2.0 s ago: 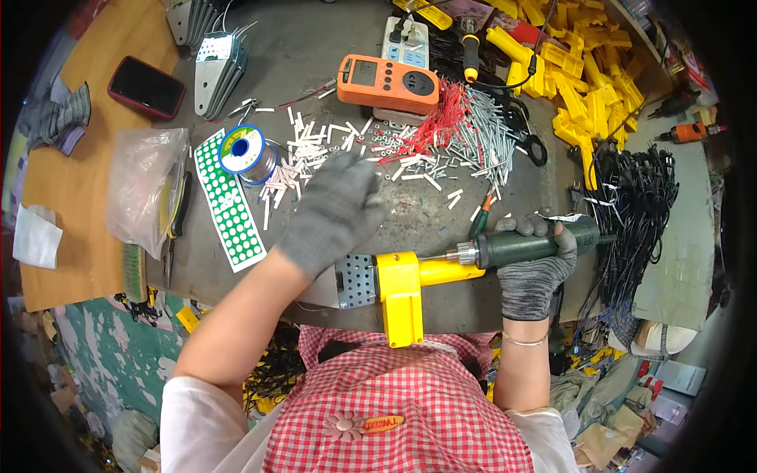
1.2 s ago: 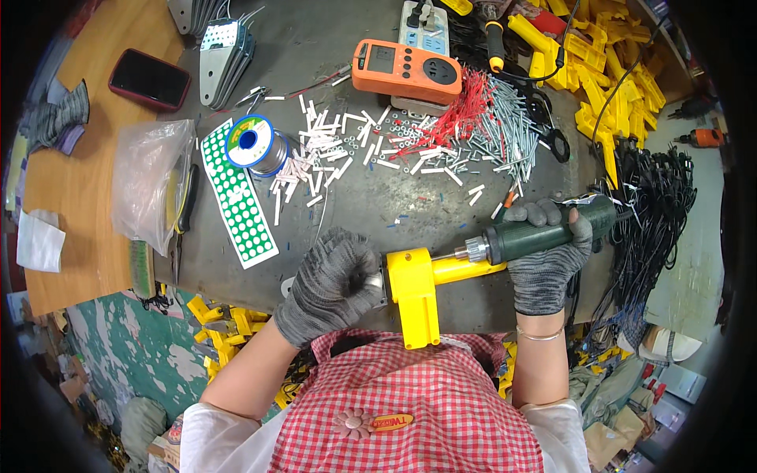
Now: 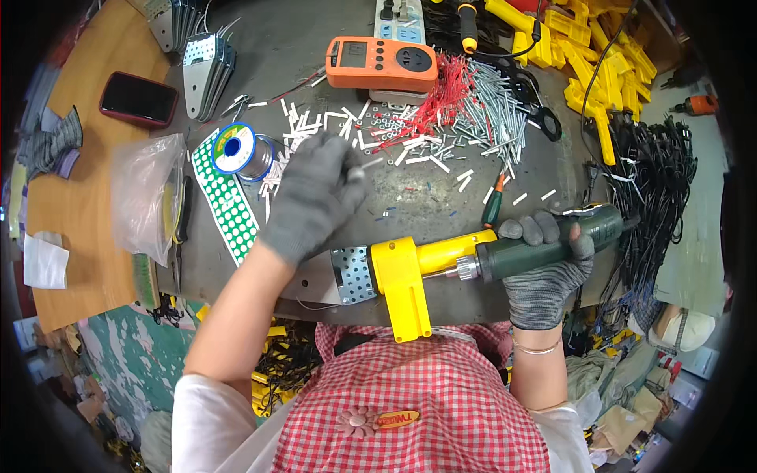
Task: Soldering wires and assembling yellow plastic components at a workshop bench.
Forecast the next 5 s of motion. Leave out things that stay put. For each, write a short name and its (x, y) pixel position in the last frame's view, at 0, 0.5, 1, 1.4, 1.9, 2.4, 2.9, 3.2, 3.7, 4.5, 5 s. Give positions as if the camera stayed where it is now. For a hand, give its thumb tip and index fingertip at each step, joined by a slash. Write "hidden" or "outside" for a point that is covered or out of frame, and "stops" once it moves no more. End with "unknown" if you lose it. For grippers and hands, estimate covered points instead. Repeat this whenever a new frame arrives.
green electric screwdriver: (539, 250) (535, 248) (536, 250) (542, 247) (558, 250) (621, 209) (611, 226) stops
yellow corded heating tool with metal blade: (399, 274) (396, 275) (396, 274) (396, 273) (382, 273) (389, 268) (359, 310) (300, 255) (282, 264) stops
left hand: (354, 173)/(346, 162) (362, 298)/(361, 295) (362, 301)/(364, 290) (367, 301)/(363, 293) (348, 293)/(339, 291) (316, 288)/(307, 249) (325, 351)/(337, 322) (263, 251)/(261, 224) (238, 183)/(207, 177) (236, 198)/(230, 186) (236, 212)/(240, 196)
right hand: (580, 226)/(564, 222) (578, 223)/(558, 207) (579, 231)/(561, 210) (576, 229)/(561, 217) (551, 235)/(541, 222) (608, 223)/(627, 206) (537, 182)/(542, 144) (405, 49)/(409, 45) (403, 44)/(410, 33) (427, 57)/(439, 37) (250, 209)/(244, 193)

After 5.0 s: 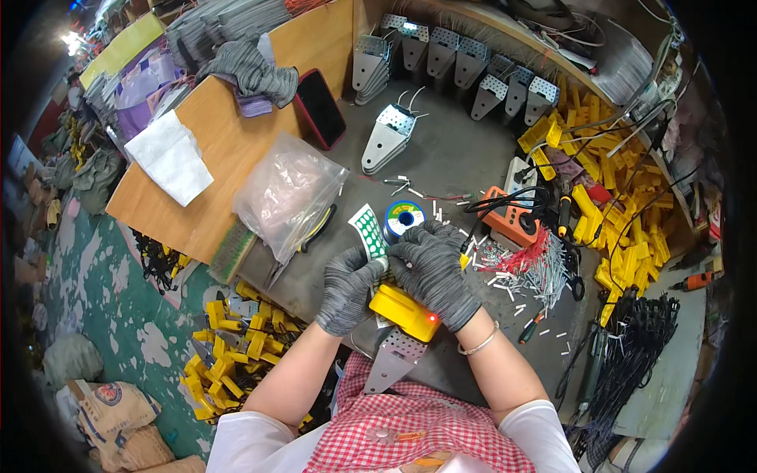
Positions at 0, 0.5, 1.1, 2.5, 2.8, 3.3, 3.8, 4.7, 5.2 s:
sheet of green dot stickers: (373, 248) (384, 255) (382, 266) stops
perforated metal heating plate with wires: (387, 136) (387, 136) (387, 136) (374, 122) (497, 263) (488, 346) (475, 345) (509, 353) (509, 353)
yellow plastic handle housing: (610, 286) (610, 286) (610, 286) (610, 286) (610, 286) (610, 286) (603, 286) (528, 300) (515, 303)
left hand: (380, 262)/(386, 252) (386, 268)/(390, 259) (453, 302)/(450, 258) (399, 131)/(367, 96) (496, 293)/(504, 255) (504, 365)/(512, 345) (498, 373)/(499, 350) (507, 328)/(503, 299) (492, 318)/(494, 295)
right hand: (392, 266)/(396, 253) (404, 269)/(404, 253) (532, 217)/(538, 204) (566, 323)/(570, 316) (551, 339)/(534, 323) (522, 363)/(532, 335) (579, 267)/(577, 268) (533, 301)/(539, 295) (530, 292)/(529, 290)

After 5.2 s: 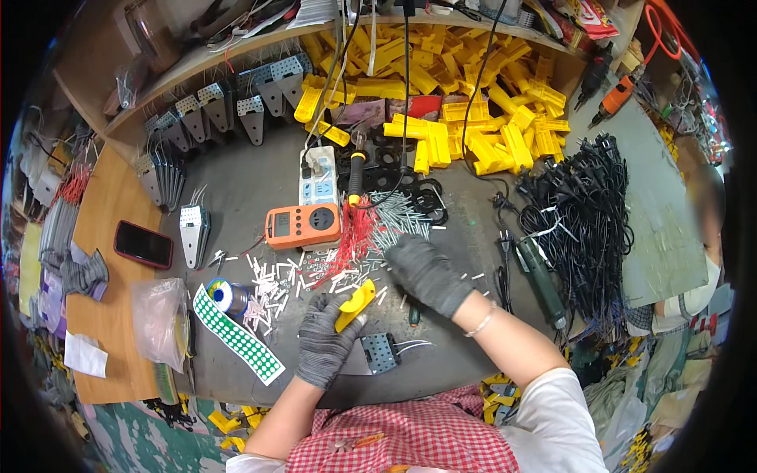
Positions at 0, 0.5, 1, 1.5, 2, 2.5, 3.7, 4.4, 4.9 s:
green electric screwdriver: (542, 281) (542, 281) (542, 281) (542, 281) (542, 281) (542, 281) (539, 264) (497, 301) (487, 304)
perforated metal heating plate with wires: (367, 356) (367, 356) (367, 356) (367, 356) (367, 356) (357, 359) (346, 360) stops
yellow plastic handle housing: (355, 303) (354, 299) (360, 301) (363, 300) (417, 289) (454, 307) (405, 340) stops
left hand: (361, 319)/(347, 298) (366, 318)/(347, 294) (373, 320)/(355, 296) (378, 325)/(359, 302) (412, 328)/(397, 299) (406, 370)/(392, 321) (390, 372)/(383, 329) stops
right hand: (399, 263)/(399, 260) (378, 275)/(380, 266) (399, 296)/(391, 278) (385, 318)/(381, 308) (426, 320)/(409, 306) (474, 337)/(468, 308) (530, 294)/(544, 266) (508, 289)/(502, 274) (507, 288)/(497, 279)

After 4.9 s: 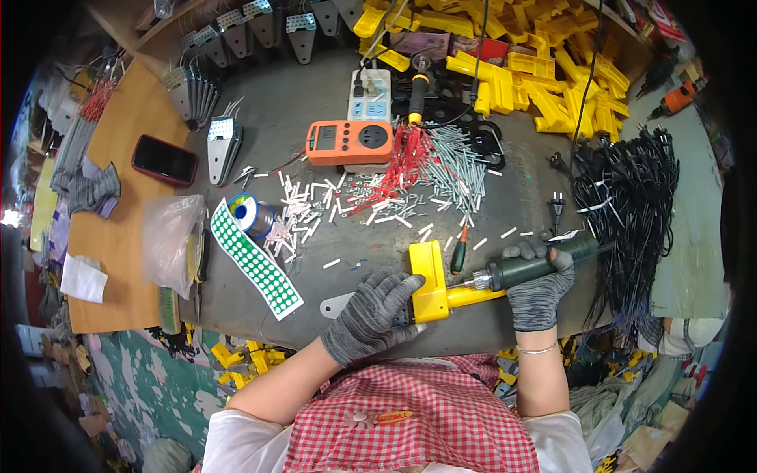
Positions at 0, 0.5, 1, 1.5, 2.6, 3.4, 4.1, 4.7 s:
green electric screwdriver: (535, 265) (535, 263) (533, 265) (536, 265) (534, 263) (542, 288) (543, 290) (536, 290)
left hand: (420, 325)/(420, 277) (359, 227)/(353, 217) (392, 305)/(385, 294) (397, 309)/(390, 290) (396, 306)/(390, 294) (344, 225)/(339, 219) (385, 324)/(385, 317) (385, 327)/(388, 321)
right hand: (556, 252)/(547, 241) (556, 251)/(545, 229) (557, 253)/(547, 233) (559, 254)/(548, 234) (559, 253)/(547, 236) (565, 278)/(555, 257) (563, 282)/(556, 261) (558, 285)/(549, 263)

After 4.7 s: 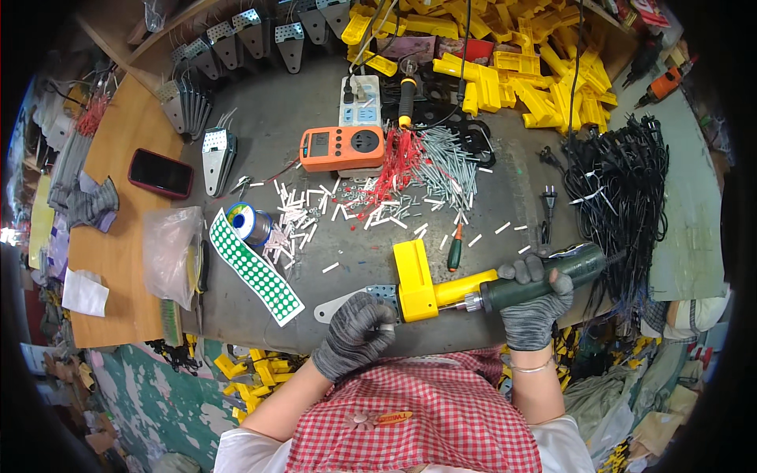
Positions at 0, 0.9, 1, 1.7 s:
green electric screwdriver: (535, 280) (537, 281) (536, 281) (575, 212)
yellow plastic handle housing: (423, 286) (414, 287) (413, 286) (408, 285)
left hand: (388, 325)/(390, 319) (387, 321)/(385, 320) (386, 321)/(385, 320) (376, 329)/(371, 310)
right hand: (556, 274)/(546, 253) (550, 277)/(542, 262) (549, 279)/(542, 264) (548, 318)/(564, 313)

